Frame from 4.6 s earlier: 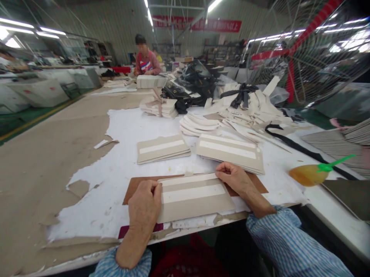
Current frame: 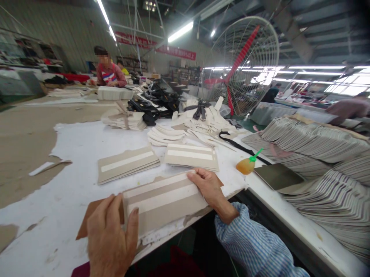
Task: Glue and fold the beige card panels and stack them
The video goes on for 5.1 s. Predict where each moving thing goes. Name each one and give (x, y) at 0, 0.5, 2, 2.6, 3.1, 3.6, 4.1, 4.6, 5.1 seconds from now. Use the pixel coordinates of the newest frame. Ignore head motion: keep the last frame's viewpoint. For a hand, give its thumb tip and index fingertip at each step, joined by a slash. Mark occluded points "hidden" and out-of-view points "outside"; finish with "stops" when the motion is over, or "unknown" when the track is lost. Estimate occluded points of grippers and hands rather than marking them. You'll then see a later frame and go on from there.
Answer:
beige card panel: (166, 201) (193, 154) (191, 157) stops
narrow white strip: (160, 184) (191, 145) (192, 149) stops
beige card panel: (128, 162) (128, 162) (136, 213) (153, 218) stops
glue bottle with green nozzle: (246, 166) (246, 166) (246, 166) (246, 166) (238, 167) (228, 169) (183, 193) (157, 194) (143, 193)
left hand: (136, 209)/(122, 194) (138, 208)/(125, 194) (100, 251)/(104, 239) (159, 229)/(161, 217) unknown
right hand: (189, 172)/(191, 176) (211, 143)/(212, 146) (157, 206)/(150, 203) (195, 209)/(189, 201) unknown

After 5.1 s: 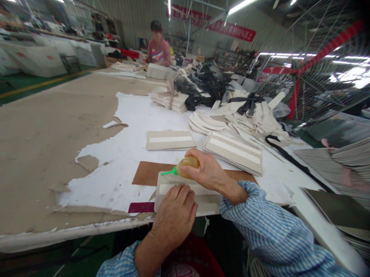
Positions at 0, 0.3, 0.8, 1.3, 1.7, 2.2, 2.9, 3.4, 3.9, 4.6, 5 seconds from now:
glue bottle with green nozzle: (187, 167) (183, 163) (182, 161) (190, 160) (182, 160) (197, 160) (202, 161) (204, 161) (210, 160) (214, 161) (222, 161)
right hand: (182, 167)/(186, 163) (180, 162)/(183, 161) (181, 159)/(181, 156) (188, 158)/(188, 155) (180, 158)/(180, 154) (195, 158)/(195, 156) (200, 159)/(200, 157) (200, 160)/(201, 157) (207, 160)/(207, 158) (209, 160)/(209, 158) (219, 160)/(219, 159)

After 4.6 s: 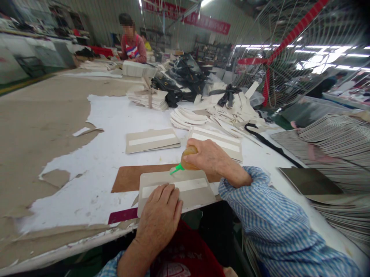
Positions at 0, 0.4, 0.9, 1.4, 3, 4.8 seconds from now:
glue bottle with green nozzle: (189, 158) (197, 156) (215, 156) (223, 157) (267, 141) (264, 151)
right hand: (188, 156)/(189, 155) (198, 155)/(198, 154) (212, 155)/(216, 155) (221, 155)/(224, 157) (266, 143)/(275, 144) (230, 134)/(233, 135)

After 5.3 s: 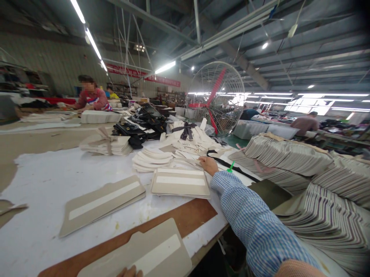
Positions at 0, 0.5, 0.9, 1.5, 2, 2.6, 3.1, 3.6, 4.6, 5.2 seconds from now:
narrow white strip: (188, 159) (155, 185) outside outside (140, 256) (135, 251) (136, 249) (135, 248) (135, 248) (133, 250)
right hand: (202, 162)/(199, 159) (188, 198)/(180, 198) outside/(163, 273) (179, 251)/(182, 251) (178, 222)/(182, 223) (171, 225)/(174, 223) (172, 224)/(176, 221) (172, 224)/(174, 223) (174, 222)/(174, 228) (165, 242)/(155, 242)

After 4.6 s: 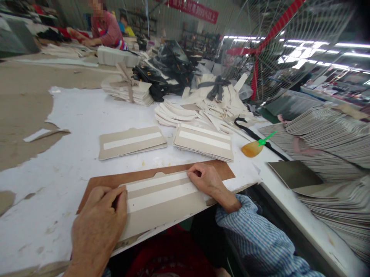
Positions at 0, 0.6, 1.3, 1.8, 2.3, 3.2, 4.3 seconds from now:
beige card panel: (161, 201) (161, 201) (161, 201) (161, 204) (204, 140) stops
narrow white strip: (158, 182) (156, 183) (156, 183) (155, 183) (204, 131) stops
beige card panel: (133, 141) (133, 141) (133, 141) (133, 141) (133, 141) (126, 139) (154, 205)
left hand: (120, 192)/(121, 189) (153, 202)/(147, 190) (146, 213)/(133, 193) unknown
right hand: (191, 172)/(191, 177) (182, 184)/(173, 182) (196, 186)/(191, 175) (187, 175)/(187, 173) (222, 126)/(224, 123) (145, 140)/(145, 140) (206, 196)/(200, 186)

